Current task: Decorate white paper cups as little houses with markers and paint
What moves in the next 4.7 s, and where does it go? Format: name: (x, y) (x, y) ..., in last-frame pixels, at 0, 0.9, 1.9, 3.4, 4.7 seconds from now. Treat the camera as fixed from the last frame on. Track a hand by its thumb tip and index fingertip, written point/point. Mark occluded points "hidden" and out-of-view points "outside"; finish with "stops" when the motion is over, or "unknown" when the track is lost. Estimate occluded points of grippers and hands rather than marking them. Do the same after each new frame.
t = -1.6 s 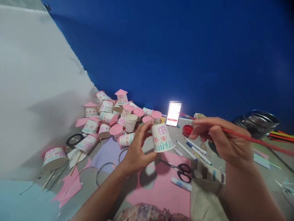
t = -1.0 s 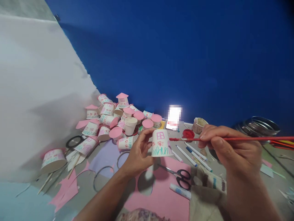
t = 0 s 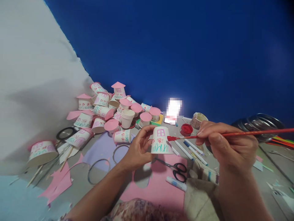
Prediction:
long red paintbrush: (234, 134) (233, 135) (231, 136) (252, 138) (250, 139)
right hand: (207, 133)/(199, 138) (204, 137)/(196, 140) (202, 137)/(194, 142) (205, 140)/(197, 147) (207, 140)/(197, 144)

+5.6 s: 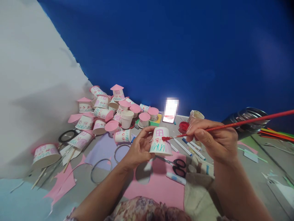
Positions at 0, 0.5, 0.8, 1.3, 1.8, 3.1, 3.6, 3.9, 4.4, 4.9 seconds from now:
white paper cup with house drawings: (160, 141) (161, 141) (160, 140) (158, 138) (152, 139) (154, 139) (156, 143) (156, 141) stops
long red paintbrush: (231, 125) (231, 127) (233, 125) (215, 86) (189, 106) stops
left hand: (159, 157)/(157, 129) (159, 157)/(157, 130) (159, 157)/(156, 130) (155, 150)/(152, 127) (150, 146)/(147, 129) (152, 148)/(149, 132) (156, 151)/(152, 135) (155, 148)/(153, 135) (155, 147)/(155, 135) (154, 148)/(152, 134)
right hand: (196, 132)/(188, 138) (199, 131)/(191, 136) (203, 127)/(194, 132) (193, 102)/(194, 107) (187, 111)/(190, 112) (192, 143)/(191, 144) (199, 139)/(197, 141) (207, 137)/(204, 143) (202, 152)/(204, 154) (200, 146)/(200, 146)

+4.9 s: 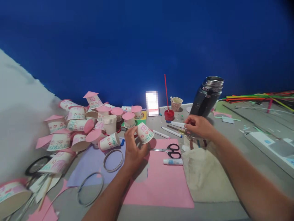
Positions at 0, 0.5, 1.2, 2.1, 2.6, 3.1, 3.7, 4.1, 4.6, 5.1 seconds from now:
white paper cup with house drawings: (145, 133) (143, 135) (144, 139) (144, 139) (145, 136) (144, 129) (146, 138) (143, 137) (141, 142) (140, 145)
white marker with teal end: (179, 125) (177, 129) (174, 130) (189, 123) (175, 130) (176, 129) (174, 126) (170, 100) (169, 117) (150, 136)
blue marker cap: hidden (171, 136) (165, 139) (150, 168) hidden hidden hidden hidden hidden hidden
left hand: (144, 141)/(138, 127) (142, 144)/(138, 127) (156, 149)/(157, 142) (154, 164)/(154, 173) (144, 150)/(148, 133) (143, 138)/(146, 121) (144, 150)/(140, 126) (145, 148)/(140, 126) (151, 153)/(139, 129) (152, 158)/(137, 127)
right hand: (186, 126)/(186, 126) (181, 118)/(180, 121) (176, 123)/(177, 127) (177, 117)/(182, 126) (171, 126)/(172, 132) (171, 126)/(171, 132) (167, 124)/(166, 126) (163, 100)/(160, 103) (163, 117)/(161, 116) (149, 155)/(143, 131)

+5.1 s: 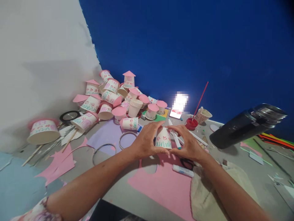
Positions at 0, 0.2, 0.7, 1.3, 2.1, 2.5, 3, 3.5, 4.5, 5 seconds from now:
white paper cup with house drawings: (163, 139) (171, 131) (164, 137) (163, 131) (163, 135) (164, 135) (165, 136) (165, 137) stops
white marker with teal end: (175, 134) (184, 128) (179, 132) (190, 127) (191, 135) (191, 137) (190, 137) (190, 138) (186, 139) (187, 139)
left hand: (171, 156)/(165, 120) (170, 151)/(163, 117) (163, 148)/(167, 124) (161, 142)/(162, 121) (161, 143)/(165, 126) (160, 144)/(165, 126) (159, 144)/(166, 127) (160, 145)/(167, 128) (161, 147)/(168, 130) (161, 148)/(169, 130)
right hand: (167, 152)/(167, 127) (175, 143)/(176, 120) (170, 149)/(171, 123) (184, 130)/(181, 119) (182, 133)/(180, 136) (182, 135)/(181, 138) (181, 136)/(180, 138) (180, 137)/(179, 139) (177, 138)/(177, 142) (176, 139)/(176, 142)

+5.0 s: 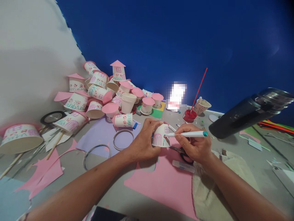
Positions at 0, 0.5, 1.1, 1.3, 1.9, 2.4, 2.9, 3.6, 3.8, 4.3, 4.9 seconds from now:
white marker with teal end: (187, 134) (190, 132) (188, 132) (192, 131) (190, 134) (188, 135) (194, 131) (197, 129) stops
right hand: (175, 134)/(174, 138) (177, 132)/(176, 136) (179, 132)/(178, 136) (180, 130)/(180, 134) (178, 134)/(179, 139) (176, 135)/(176, 140) (182, 130)/(183, 134) (186, 129)/(186, 133) stops

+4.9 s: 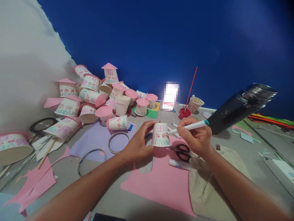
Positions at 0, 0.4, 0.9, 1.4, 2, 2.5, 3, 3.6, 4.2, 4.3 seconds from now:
white marker with teal end: (189, 127) (188, 128) (187, 129) (184, 129) (188, 128) (186, 128) (186, 130) (184, 131) (188, 128) (192, 124)
right hand: (178, 127)/(178, 132) (178, 128)/(178, 132) (175, 129)/(176, 134) (175, 130)/(175, 134) (177, 127)/(178, 131) (177, 129)/(178, 133) (176, 130)/(176, 135) (174, 132)/(174, 136) (177, 128)/(178, 132) (181, 125)/(181, 129)

